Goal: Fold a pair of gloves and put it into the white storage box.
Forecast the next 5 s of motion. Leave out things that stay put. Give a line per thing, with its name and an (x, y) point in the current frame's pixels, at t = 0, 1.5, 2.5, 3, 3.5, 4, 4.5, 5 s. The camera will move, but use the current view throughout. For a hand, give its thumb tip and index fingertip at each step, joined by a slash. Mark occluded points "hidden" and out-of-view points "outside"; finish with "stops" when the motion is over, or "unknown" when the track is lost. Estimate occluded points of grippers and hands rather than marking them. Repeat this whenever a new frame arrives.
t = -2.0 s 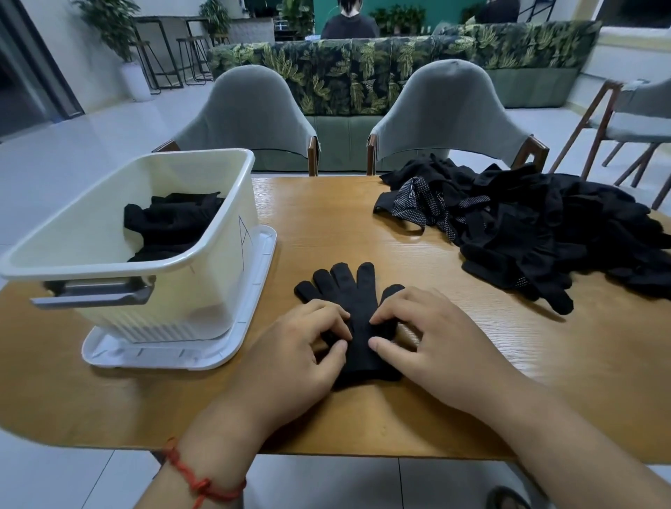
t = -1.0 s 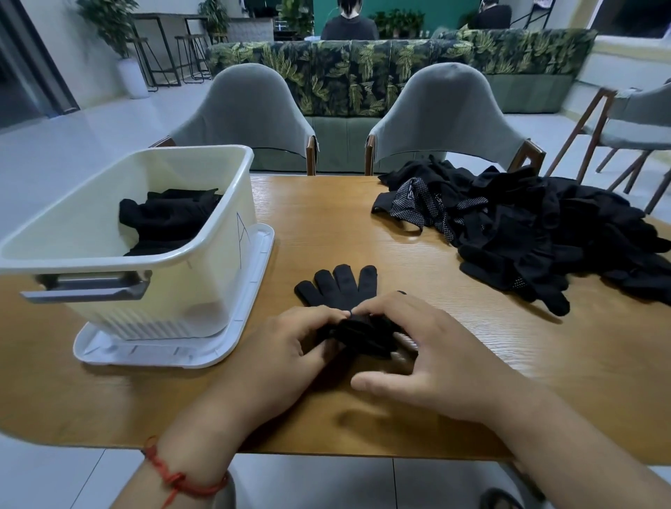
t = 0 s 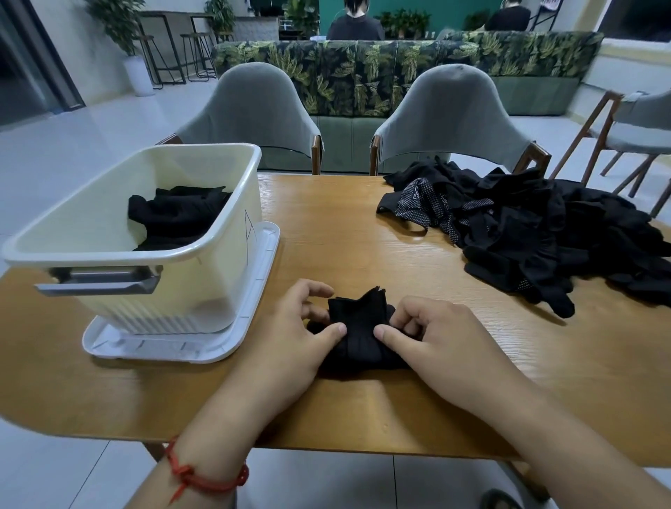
pair of black gloves: (359, 336) (365, 325) (363, 304) (360, 304) (355, 304) (301, 249) (56, 187) (115, 199)
left hand: (343, 321)/(336, 291) (352, 309)/(363, 299) (346, 305)/(350, 286) (337, 304)/(354, 284) (327, 309)/(336, 305) (273, 251)/(264, 231) (28, 182)/(12, 163) (47, 233)/(46, 188)
right hand: (379, 328)/(397, 340) (377, 327)/(380, 321) (404, 292)/(383, 278) (397, 303)/(404, 298) (408, 292)/(380, 303) (321, 259)/(352, 215) (92, 182)/(96, 167) (151, 208)/(162, 196)

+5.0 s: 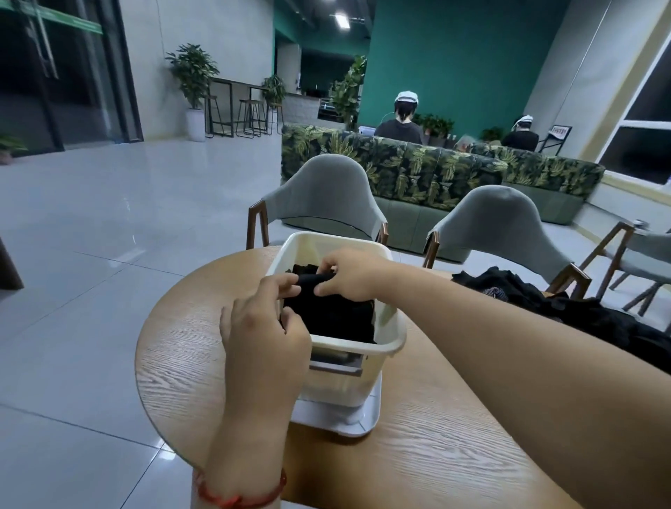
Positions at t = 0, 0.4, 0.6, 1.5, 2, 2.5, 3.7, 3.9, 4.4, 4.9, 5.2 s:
black glove: hidden hidden hidden hidden hidden (572, 387) (451, 383) (458, 382) (462, 372) (470, 420) (479, 392)
black glove: hidden hidden hidden hidden hidden (581, 375) (584, 379) (555, 383) (573, 390) (597, 397) (585, 396)
black glove with white grip dots: hidden hidden hidden hidden hidden (547, 395) (521, 375) (524, 410) (504, 415) (478, 348) (446, 328)
black glove: hidden hidden hidden hidden hidden (583, 366) (586, 366) (573, 367) (583, 378) (601, 386) (592, 383)
left hand: (284, 312)/(297, 280) (282, 322)/(298, 284) (283, 319)/(301, 286) (453, 349)/(482, 324) (476, 392)/(508, 382) (494, 411)/(511, 397) (465, 390)/(447, 345) (476, 404)/(472, 357) (543, 436)/(515, 372) (507, 365)/(499, 356) (463, 374)/(460, 354)
right hand: (315, 289)/(320, 279) (317, 297)/(318, 286) (318, 294)/(322, 284) (451, 320)/(451, 315) (576, 383)/(586, 352) (588, 381)/(588, 373) (585, 396)/(577, 371) (577, 386)/(563, 373) (597, 381)/(583, 362) (634, 379)/(626, 363) (608, 378)/(604, 361)

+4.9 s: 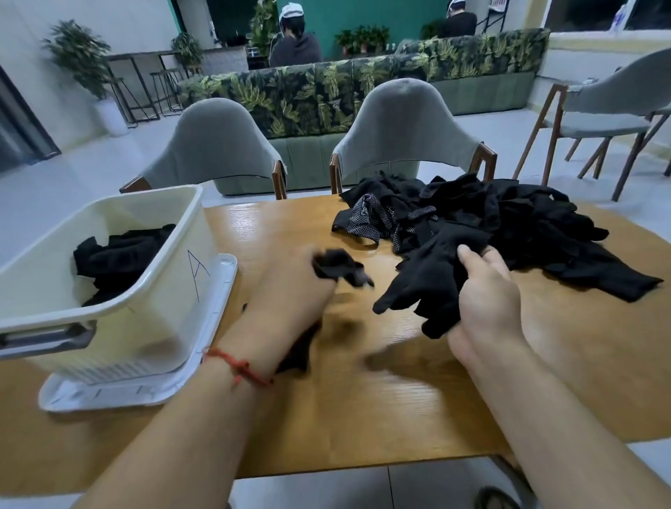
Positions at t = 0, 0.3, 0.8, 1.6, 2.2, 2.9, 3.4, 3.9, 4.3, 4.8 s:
black glove: (299, 346) (305, 316) (337, 360) (329, 345) (326, 365) (317, 381) (301, 374) stops
black glove: (430, 281) (414, 284) (375, 288) (337, 328) (327, 317) (333, 331) (331, 333) stops
black glove with white grip dots: (338, 267) (304, 256) stops
black glove: (438, 268) (423, 268) (391, 273) (334, 246) (411, 265) stops
left hand: (333, 277)/(329, 270) (293, 301)/(297, 280) (323, 340)/(343, 325) (322, 351)/(329, 336) (322, 350)/(330, 330) (321, 342)/(329, 309) (310, 346)/(285, 293) (287, 332)/(302, 313) (301, 352)/(295, 315) (320, 361)/(301, 310)
right hand: (462, 250)/(452, 235) (434, 257)/(426, 241) (389, 244)/(384, 239) (366, 270)/(339, 234) (333, 324)/(346, 323) (357, 347)/(332, 341) (335, 350)/(327, 346) (319, 355)/(320, 335) (325, 392)/(320, 362) (332, 352)/(329, 347)

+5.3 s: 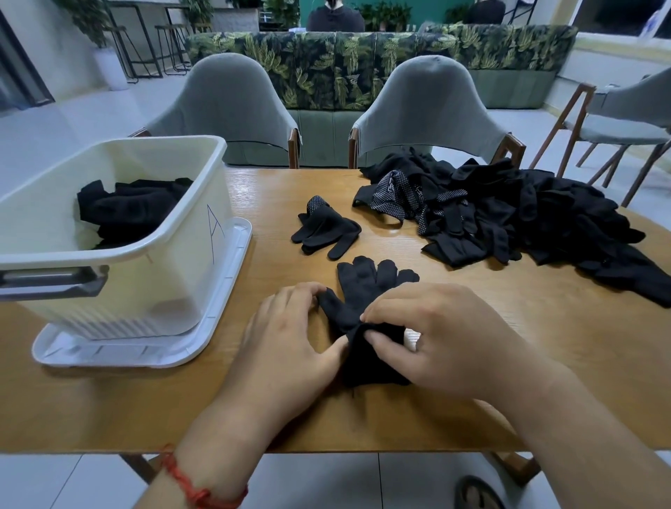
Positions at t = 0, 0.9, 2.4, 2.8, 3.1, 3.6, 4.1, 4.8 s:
black glove: (365, 338) (365, 338) (369, 330) (373, 329) (374, 326) (373, 318) (375, 315) (376, 327)
black glove: (359, 311) (362, 311) (369, 321) (373, 319) (374, 315) (374, 310) (375, 305) (376, 321)
left hand: (352, 333)/(331, 288) (346, 336)/(336, 290) (349, 329)/(347, 318) (374, 352)/(370, 316) (385, 379)/(379, 339) (380, 365)/(379, 362) (381, 350)/(379, 347) (363, 342)/(364, 307)
right hand: (372, 330)/(369, 329) (367, 343)/(359, 338) (411, 305)/(397, 303) (391, 343)/(392, 338) (400, 350)/(391, 341) (404, 364)/(378, 342) (394, 376)/(376, 341) (385, 333)/(377, 330)

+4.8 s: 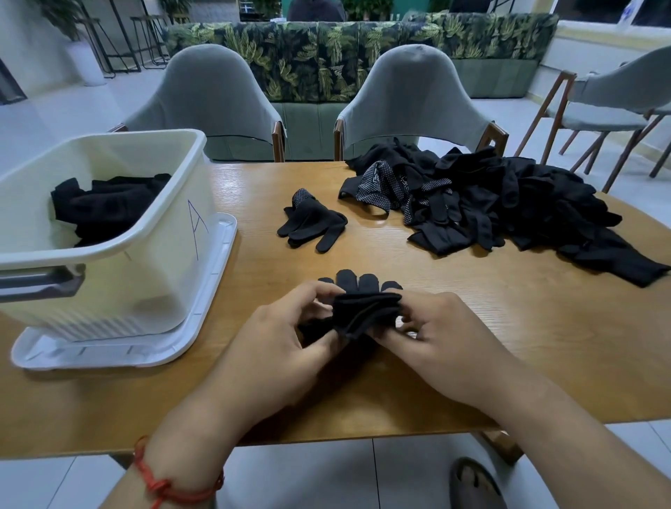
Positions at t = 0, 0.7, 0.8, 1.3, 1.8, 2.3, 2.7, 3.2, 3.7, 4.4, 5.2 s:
black glove: (362, 317) (357, 325) (358, 325) (354, 320) (355, 326) (358, 324) (363, 316) (356, 317) (353, 312) (360, 325) (302, 270)
black glove: (362, 311) (357, 319) (358, 320) (354, 315) (355, 321) (362, 316) (363, 312) (356, 313) (353, 308) (362, 320) (302, 266)
left hand: (349, 332)/(349, 297) (350, 310)/(334, 267) (348, 312)/(335, 273) (332, 316)/(330, 297) (359, 348)/(356, 322) (347, 309)/(352, 296) (298, 250)/(339, 277) (318, 281)/(340, 283) (331, 301)/(343, 289) (299, 347)/(361, 323) (279, 270)/(267, 259)
right hand: (372, 322)/(363, 320) (371, 304)/(371, 268) (372, 302)/(385, 252) (368, 304)/(374, 290) (374, 306)/(354, 301) (363, 324)/(372, 332) (381, 299)/(370, 306) (366, 319)/(356, 298) (377, 317)/(362, 283) (409, 292)/(390, 301) (324, 277)/(328, 244)

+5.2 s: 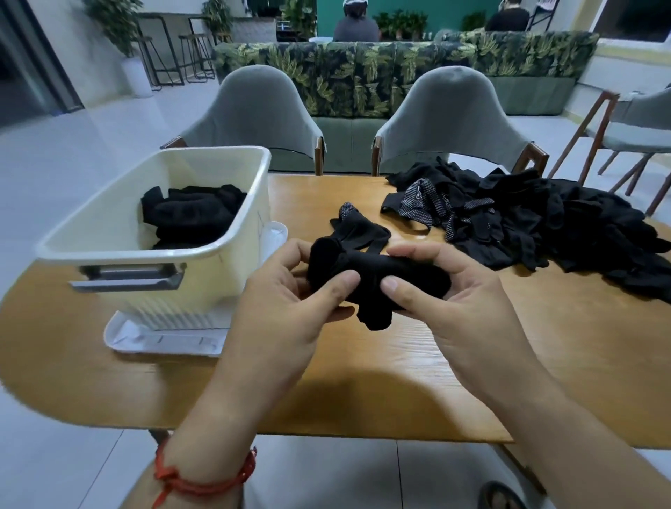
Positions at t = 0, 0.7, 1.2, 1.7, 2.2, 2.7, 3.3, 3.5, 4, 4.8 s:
black glove: (369, 278) (122, 207) (176, 223) (175, 222) (172, 227) stops
black glove: (369, 275) (121, 203) (176, 220) (175, 220) (172, 225) stops
black glove with white grip dots: (356, 230) (356, 230) (356, 230) (356, 230) (356, 230) (356, 230) (356, 230) (356, 231) (366, 237) (386, 196)
left hand: (351, 277)/(340, 267) (58, 220)/(62, 182) (60, 238)/(88, 207) (66, 223)/(78, 207) (220, 228)/(236, 200) (345, 264)/(373, 251) (350, 298)/(361, 283) (348, 295)/(358, 281) (352, 292)/(358, 276) (353, 291)/(360, 276)
right hand: (389, 286)/(394, 256) (148, 212)/(147, 195) (178, 232)/(178, 210) (176, 232)/(178, 207) (336, 174)/(317, 178) (445, 244)/(428, 225) (382, 244)/(365, 219) (382, 245)/(371, 239) (383, 227)/(392, 226) (401, 168)/(403, 154)

